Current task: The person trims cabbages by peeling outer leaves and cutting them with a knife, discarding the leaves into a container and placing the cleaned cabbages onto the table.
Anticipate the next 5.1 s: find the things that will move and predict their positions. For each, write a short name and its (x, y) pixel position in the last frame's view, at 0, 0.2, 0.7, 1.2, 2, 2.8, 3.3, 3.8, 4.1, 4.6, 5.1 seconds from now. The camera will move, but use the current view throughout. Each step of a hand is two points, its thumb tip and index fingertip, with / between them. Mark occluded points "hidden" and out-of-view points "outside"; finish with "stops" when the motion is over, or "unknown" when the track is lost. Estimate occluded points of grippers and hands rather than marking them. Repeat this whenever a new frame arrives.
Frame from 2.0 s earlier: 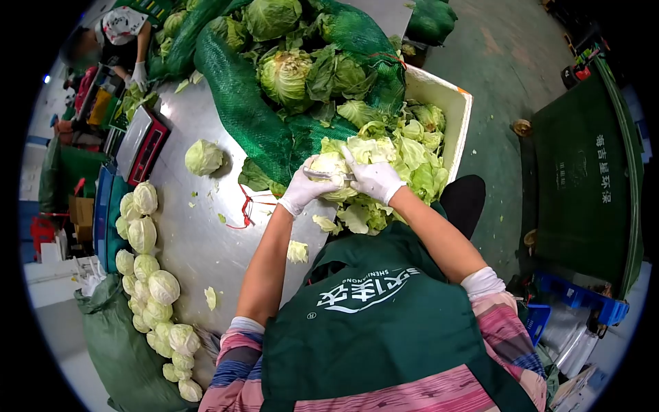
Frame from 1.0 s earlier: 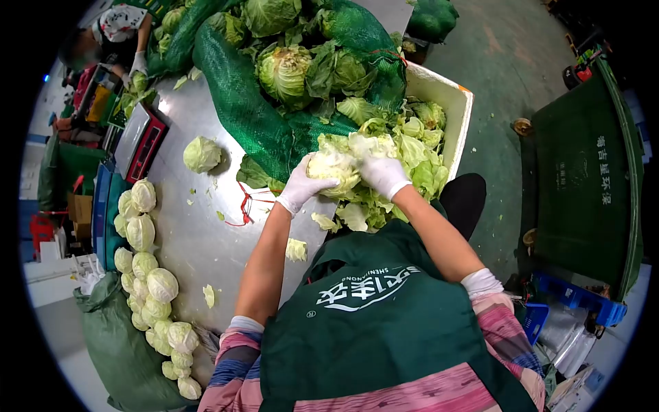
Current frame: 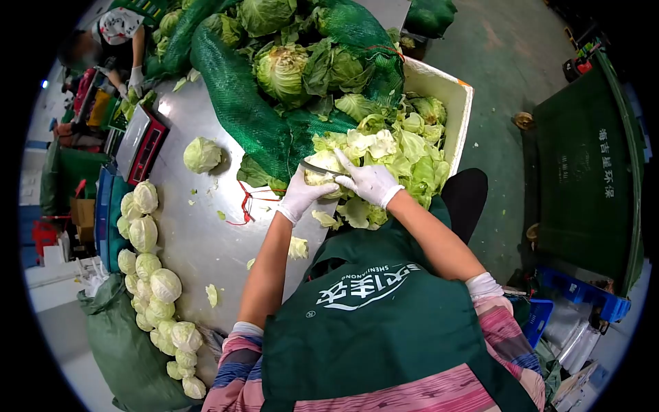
small pale green cabbage: (324, 172) (323, 173) (323, 174) (327, 180) (320, 184) (280, 195) (308, 197) (303, 198) (306, 201) (301, 189) (305, 187)
knife with wooden handle: (329, 172) (325, 170) (362, 164) (357, 163) (355, 156) (381, 107) (325, 169) (303, 209) (309, 192) (329, 162) (315, 177)
left hand: (337, 186)/(319, 159) (334, 187)/(318, 159) (332, 186)/(314, 161) (329, 194)/(315, 160) (330, 202)/(298, 164) (252, 205)/(277, 183) (273, 185)/(300, 177) (272, 183)/(307, 173) (276, 190)/(303, 178) (260, 185)/(298, 167) (287, 190)/(300, 172)
right hand: (338, 180)/(339, 150) (335, 177)/(328, 151) (345, 167)/(365, 149) (345, 181)/(348, 163) (356, 179)/(361, 171) (375, 137)/(386, 119) (327, 170)/(328, 201) (315, 218)/(306, 172) (312, 195)/(315, 162) (323, 183)/(324, 165) (325, 189)/(332, 155)

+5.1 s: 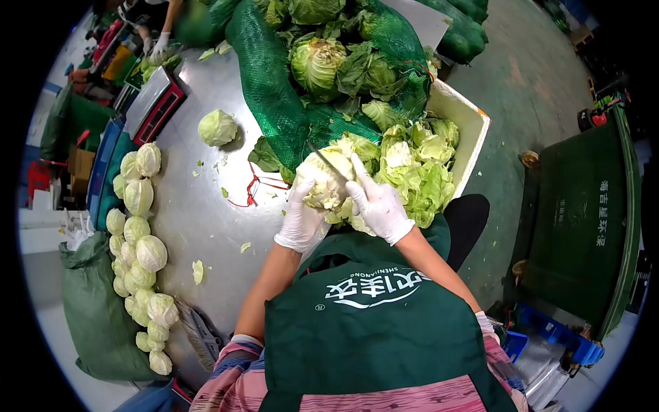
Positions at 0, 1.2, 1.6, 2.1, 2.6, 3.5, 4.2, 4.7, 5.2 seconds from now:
small pale green cabbage: (324, 179) (326, 172) (313, 173) (314, 186) (301, 203) (159, 289) hidden hidden hidden
knife with wooden handle: (338, 172) (357, 154) (377, 154) (380, 169) (367, 171) (371, 208) (368, 230) (366, 220) hidden
left hand: (308, 179)/(321, 165) (311, 174)/(316, 155) (283, 176)/(316, 164) (272, 191)/(321, 171) (301, 197)/(307, 176) (152, 304)/(151, 285) (193, 156)/(198, 152) (323, 68)/(298, 82) (329, 61)/(301, 63)
right hand: (347, 185)/(357, 154) (349, 176)/(353, 156) (350, 174)/(364, 135) (367, 171)/(368, 162) (356, 172)/(341, 183) (361, 177)/(358, 190) (349, 207)/(349, 210) (360, 222)/(366, 214) (445, 150)/(442, 152)

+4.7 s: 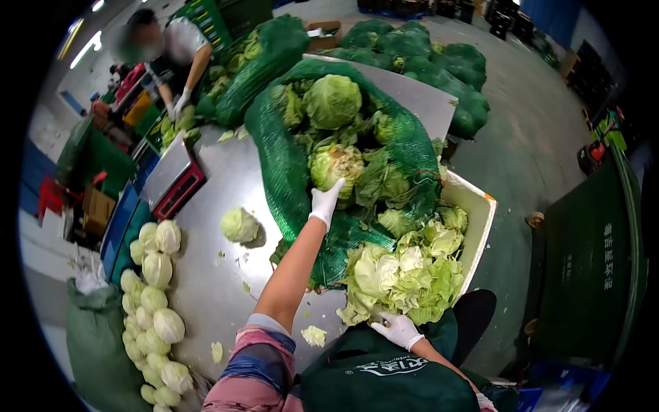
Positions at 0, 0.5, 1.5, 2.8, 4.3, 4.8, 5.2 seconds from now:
large leafy cabbage: (337, 170) (338, 167) (339, 176) (397, 262) (362, 275) (369, 273) (337, 284)
knife with wooden handle: (381, 320) hidden hidden hidden (384, 280) (387, 263) (387, 263)
left hand: (342, 179)/(317, 187) (348, 172)/(320, 168) (313, 188)/(316, 186) (391, 289)/(387, 246) (369, 289)/(333, 253) (375, 290)/(340, 253) (329, 307)/(308, 272)
right hand: (375, 323)/(381, 314) (455, 248)/(451, 249) (337, 150)/(344, 143) (402, 264)/(410, 236) (391, 296)/(395, 288) (396, 283)/(398, 278) (384, 282)/(386, 270)

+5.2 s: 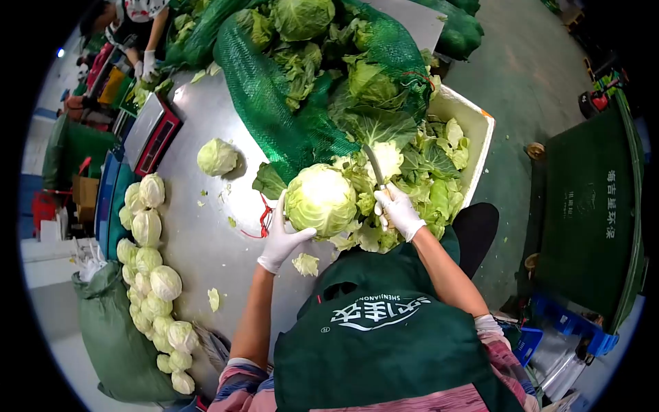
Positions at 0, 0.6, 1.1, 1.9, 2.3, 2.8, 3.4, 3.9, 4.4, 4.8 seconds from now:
large leafy cabbage: (320, 200) (331, 202) (339, 199) (334, 201) (321, 204) (324, 202) (333, 200) (335, 196) (333, 203) (332, 204)
knife with wooden handle: (377, 175) (417, 163) hidden hidden hidden hidden (339, 188) (348, 166) (357, 173) (363, 178)
left hand: (314, 228)/(289, 191) (331, 210)/(305, 198) (341, 207)/(304, 196) (338, 211)/(302, 192) (309, 216)/(302, 200) (318, 213)/(301, 198) (334, 197)/(307, 185) (333, 199)/(311, 185) (328, 212)/(309, 187) (325, 212)/(310, 187)
right hand: (375, 196)/(377, 183) (411, 176)/(420, 161) (372, 184)/(381, 162) (370, 203)/(372, 185) (391, 188)/(404, 168) (345, 176)/(346, 166) (350, 200)/(349, 170) (347, 168)/(347, 153) (359, 177)/(382, 149) (358, 193)/(361, 178)

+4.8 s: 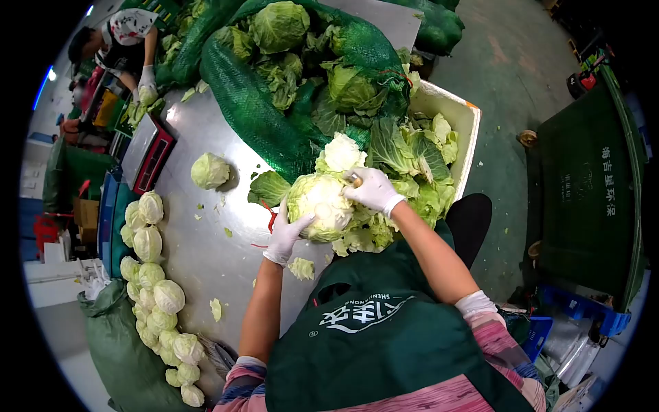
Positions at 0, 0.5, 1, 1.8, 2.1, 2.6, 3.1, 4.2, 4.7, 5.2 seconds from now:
large leafy cabbage: (320, 206) (318, 206) (316, 207) (300, 211) (295, 216) (309, 207) (312, 199) (307, 226) (348, 181) (357, 171)
knife with wooden handle: (348, 178) (344, 176) (340, 171) (342, 172) (325, 171) (359, 184) (318, 198) (346, 174) (394, 151) (362, 163)
left hand: (313, 214)/(298, 192) (310, 216)/(298, 193) (307, 216)/(295, 194) (276, 218)/(271, 219) (297, 216)/(276, 213) (323, 227)/(277, 204) (332, 217)/(284, 194) (292, 223)/(308, 220) (364, 197)/(304, 162) (371, 182)/(330, 151)
right hand: (343, 193)/(347, 178) (336, 202)/(346, 181) (337, 201)/(348, 179) (340, 198)/(351, 180) (317, 199)/(335, 178) (346, 191)/(358, 168) (328, 208)/(328, 174) (337, 182)/(351, 178) (389, 161)/(401, 144) (371, 174)/(381, 148)

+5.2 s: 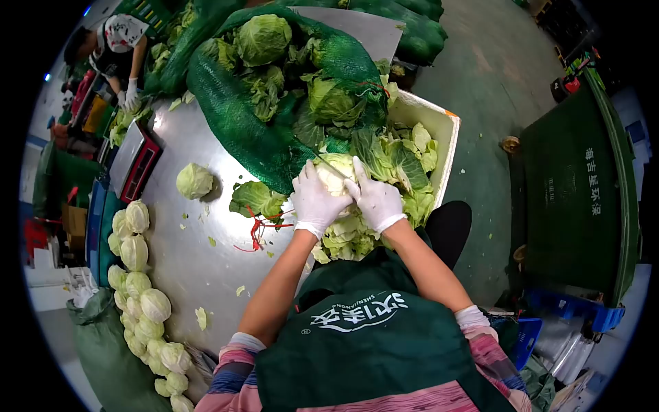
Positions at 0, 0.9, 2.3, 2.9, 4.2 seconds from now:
large leafy cabbage: (334, 180) (338, 195) (346, 206) (304, 221) (255, 237)
knife with wooden handle: (339, 173) (378, 147) hidden (313, 188) (289, 200)
left hand: (348, 191)/(308, 161) (349, 211)/(312, 178) (355, 233)/(317, 190) (309, 229)/(282, 200) (238, 245)/(258, 217)
right hand: (347, 183)/(357, 158) (379, 158)/(384, 148) (364, 154)/(371, 135) (319, 197)/(324, 186) (284, 235)/(290, 232)

